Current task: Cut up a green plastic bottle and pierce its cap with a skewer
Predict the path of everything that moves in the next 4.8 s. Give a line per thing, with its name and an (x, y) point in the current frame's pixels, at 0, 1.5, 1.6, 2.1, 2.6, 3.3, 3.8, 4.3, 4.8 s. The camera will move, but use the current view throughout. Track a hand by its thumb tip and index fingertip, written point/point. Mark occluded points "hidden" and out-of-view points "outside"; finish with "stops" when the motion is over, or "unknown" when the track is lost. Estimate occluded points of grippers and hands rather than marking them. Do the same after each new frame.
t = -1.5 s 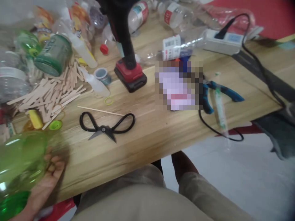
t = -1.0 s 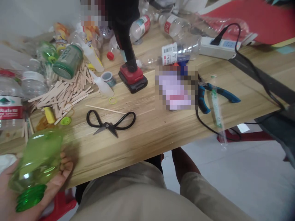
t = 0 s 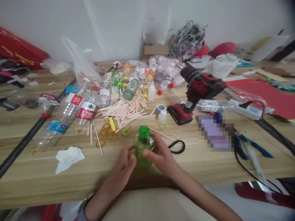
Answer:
green plastic bottle: (144, 148) (121, 150) (122, 150) (126, 151) (127, 152) (126, 145) (127, 142) stops
black-handled scissors: (171, 147) (158, 140) (153, 142) (150, 144) (152, 146) (151, 141) (150, 139) (150, 138) (148, 135)
left hand: (139, 152)/(141, 144) (121, 140)/(130, 140) (123, 140)/(128, 138) (130, 144)/(130, 138) (131, 145)/(131, 138) (134, 148)/(127, 136) (134, 144)/(126, 133) stops
right hand: (138, 148)/(138, 132) (143, 140)/(141, 144) (141, 141)/(140, 143) (137, 144)/(141, 145) (138, 145)/(144, 151) (140, 141)/(146, 149) (139, 138)/(146, 145) (138, 136)/(145, 143) (138, 135)/(146, 142)

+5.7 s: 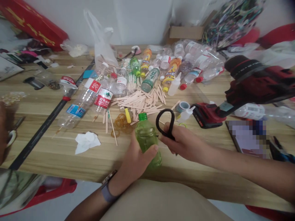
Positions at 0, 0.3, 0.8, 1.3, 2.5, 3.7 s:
green plastic bottle: (148, 141) (147, 140) (149, 143) (147, 135) (149, 134) (156, 140)
black-handled scissors: (170, 136) (180, 150) (173, 136) (174, 142) (176, 141) (173, 130)
left hand: (156, 143)/(146, 129) (158, 147)/(145, 129) (155, 145)/(147, 131) (155, 143)/(143, 124) (158, 141)/(146, 123) (165, 142)/(155, 129)
right hand: (160, 135)/(167, 142) (157, 141)/(172, 146) (162, 138)/(170, 143) (159, 135)/(171, 143) (159, 134)/(172, 140) (167, 135)/(167, 126)

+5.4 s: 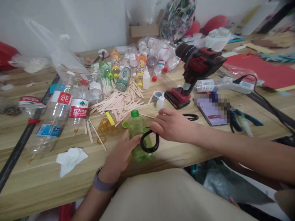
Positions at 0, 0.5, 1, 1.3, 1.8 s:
green plastic bottle: hidden hidden hidden (130, 134) (132, 142)
black-handled scissors: (158, 131) (155, 130) (157, 124) (162, 131) (143, 123)
right hand: (150, 127)/(157, 128) (148, 128)/(158, 128) (146, 130)/(159, 131) (144, 125)/(157, 133) (143, 116)/(142, 116)

